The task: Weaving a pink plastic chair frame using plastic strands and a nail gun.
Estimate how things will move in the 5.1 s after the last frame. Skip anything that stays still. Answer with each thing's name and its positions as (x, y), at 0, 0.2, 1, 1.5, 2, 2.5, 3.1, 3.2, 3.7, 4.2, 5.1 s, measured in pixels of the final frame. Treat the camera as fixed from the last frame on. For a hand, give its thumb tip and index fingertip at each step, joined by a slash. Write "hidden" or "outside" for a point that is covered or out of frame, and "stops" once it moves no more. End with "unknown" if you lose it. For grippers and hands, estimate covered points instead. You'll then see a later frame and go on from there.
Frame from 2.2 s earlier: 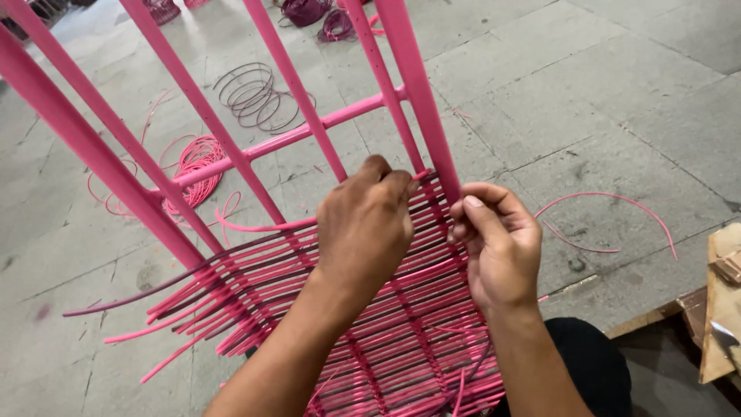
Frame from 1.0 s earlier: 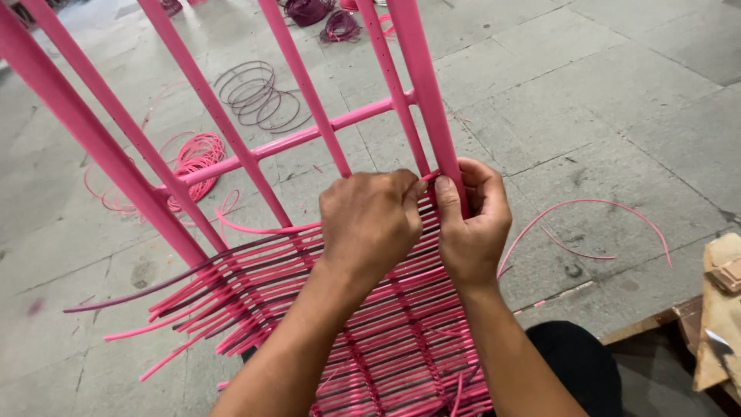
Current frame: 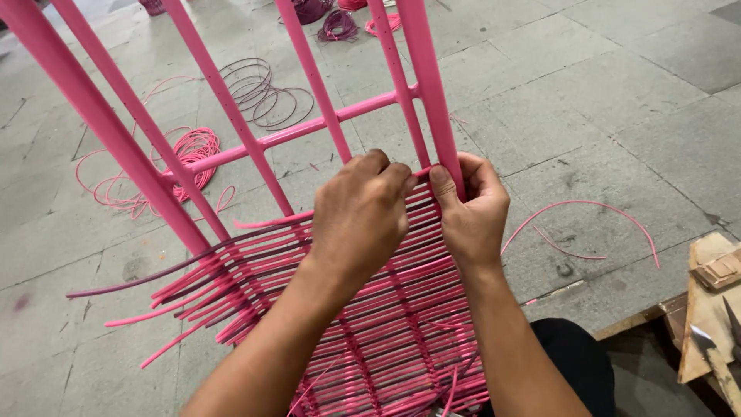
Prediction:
pink plastic strand: (299, 217) (295, 220) (280, 243) (281, 253) (275, 238) (300, 221) (304, 203) (304, 205) (303, 212) (304, 206) (309, 220)
left hand: (414, 180)/(408, 179) (413, 180)/(402, 183) (398, 205)/(397, 202) (401, 224)/(394, 233) (397, 228)/(397, 234) (407, 201)/(411, 193) (412, 184)/(410, 183) (410, 183)/(410, 179) (412, 175)/(412, 175) (416, 173)/(413, 181) (398, 190)/(405, 172)
right hand: (435, 168)/(442, 160) (436, 170)/(437, 161) (433, 195)/(426, 182) (424, 208)/(429, 200) (434, 203)/(425, 197) (438, 185)/(430, 180) (455, 181)/(466, 169) (439, 178)/(454, 163) (436, 173)/(444, 161) stops

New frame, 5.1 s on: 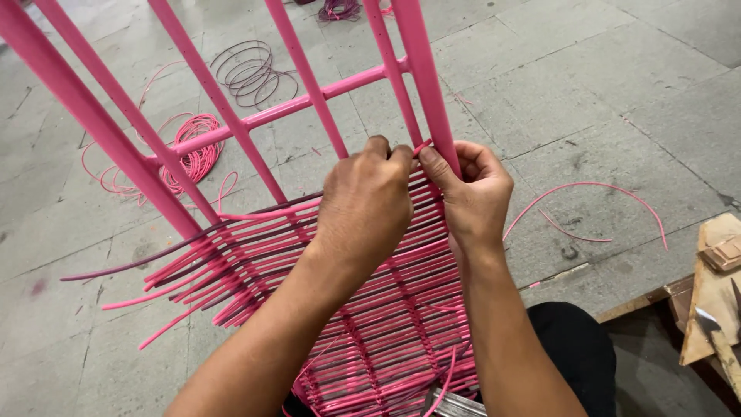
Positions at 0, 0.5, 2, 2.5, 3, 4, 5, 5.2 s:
yellow pneumatic nail gun: (452, 404) (452, 404) (452, 404) (476, 329) (503, 245) (493, 227) (480, 236) (441, 320)
pink plastic strand: (301, 207) (286, 180) (291, 173) (292, 172) (288, 177) (283, 180) stops
left hand: (392, 175)/(400, 155) (394, 166)/(402, 172) (393, 175)/(389, 167) (390, 176)/(387, 171) (401, 174)/(380, 167) (391, 168)/(377, 166) (392, 164)/(377, 158) (377, 166)/(372, 167)

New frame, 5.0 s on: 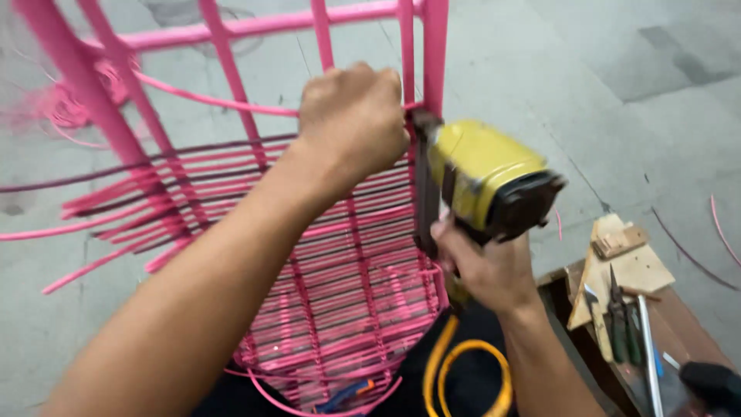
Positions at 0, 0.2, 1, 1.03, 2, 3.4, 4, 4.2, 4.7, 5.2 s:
yellow pneumatic nail gun: (477, 197) (433, 271) (409, 368) (409, 368) (392, 369) stops
pink plastic strand: (278, 111) (273, 108) (281, 130) (281, 128) (324, 125) (334, 120) (334, 117) (335, 117) (342, 109) (333, 116)
left hand: (396, 116)/(381, 107) (382, 116)/(373, 116) (312, 131)/(310, 139) (311, 129)/(310, 137) (298, 143)/(305, 133) (331, 120)/(318, 126) (330, 119)/(319, 125) (334, 119)/(321, 129) (338, 118)/(323, 123) (312, 126)/(317, 122)
right hand: (440, 227)/(446, 240) (428, 298)/(432, 237) (410, 377)/(379, 356) (411, 377)/(380, 356) (355, 127)/(361, 108) (380, 111)/(429, 83) (394, 107)/(428, 89) (435, 140)/(465, 119) (387, 247)/(386, 234) (351, 113)/(352, 100)

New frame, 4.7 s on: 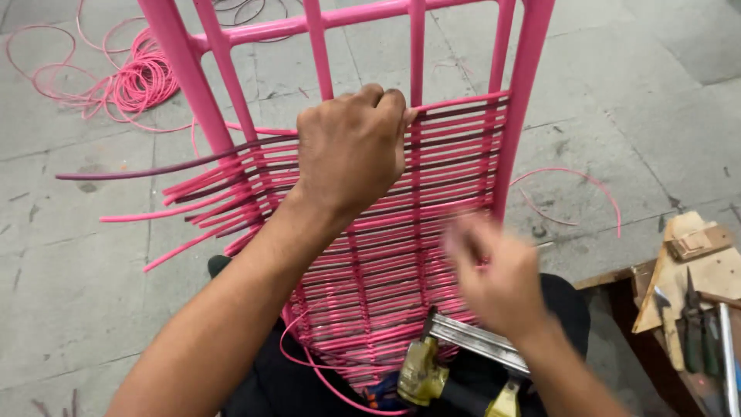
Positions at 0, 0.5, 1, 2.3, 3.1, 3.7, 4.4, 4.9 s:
yellow pneumatic nail gun: (454, 368) (454, 368) (454, 368) (487, 215) (485, 211) (480, 205) (479, 380) (483, 376)
pink plastic strand: (411, 110) (394, 116) (391, 123) (296, 134) (263, 143) (277, 143) (323, 145) (367, 139)
short dark purple strand piece: hidden hidden hidden hidden hidden hidden (400, 138) (452, 196)
left hand: (407, 119)/(391, 124) (381, 127)/(386, 123) (381, 128)/(380, 130) (369, 136)/(374, 135) (378, 133)/(372, 140) (389, 124)/(382, 134) (366, 136)/(360, 130) (386, 135)/(380, 129)
right hand: (448, 248)/(447, 235) (421, 115)/(422, 101) (413, 238)/(420, 225) (436, 259)/(440, 201) (433, 258)/(434, 203) (431, 251)/(428, 219) outside/(456, 348) (428, 170)/(430, 155)

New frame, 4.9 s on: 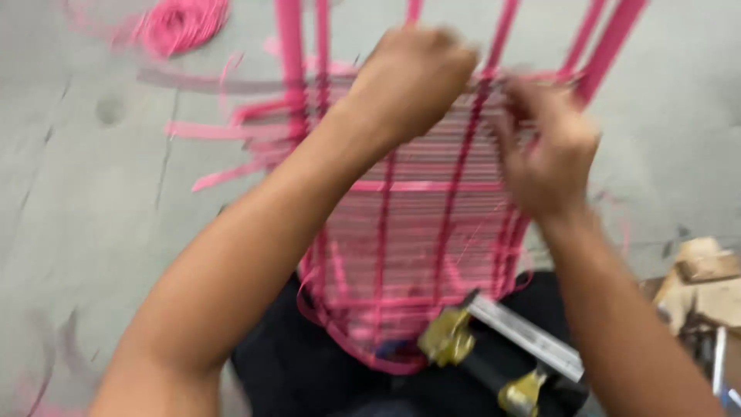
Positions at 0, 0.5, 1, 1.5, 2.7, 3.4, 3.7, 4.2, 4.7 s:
pink plastic strand: (365, 359) (365, 359) (337, 330) (316, 22) (546, 107) outside outside outside outside
short dark purple strand piece: (503, 152) (530, 208) (553, 253) (564, 240) hidden hidden hidden hidden hidden
left hand: (453, 78)/(448, 71) (416, 219)/(442, 189) (399, 380)/(391, 372) outside (481, 127)/(491, 114) (560, 61)/(550, 58) (548, 64)/(543, 70) (530, 64)/(544, 61) (547, 62)/(548, 59)

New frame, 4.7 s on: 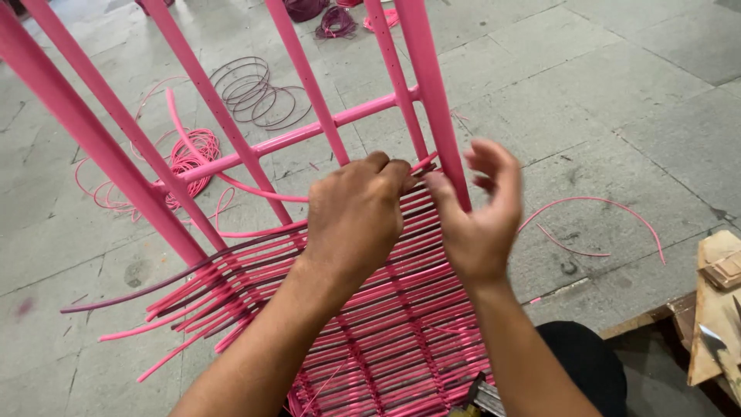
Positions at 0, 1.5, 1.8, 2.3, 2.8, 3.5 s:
pink plastic strand: (272, 196) (287, 226) (287, 226) (307, 221) (300, 219) (292, 216)
left hand: (402, 181)/(404, 176) (419, 201)/(420, 203) (421, 201)/(417, 208) (414, 200)/(420, 191) (414, 181)/(413, 181) (398, 189)/(405, 185)
right hand: (430, 176)/(461, 148) (449, 177)/(451, 168) (445, 175)/(445, 168) (452, 171)/(455, 167) (490, 167)/(481, 163) (437, 171)/(448, 152)

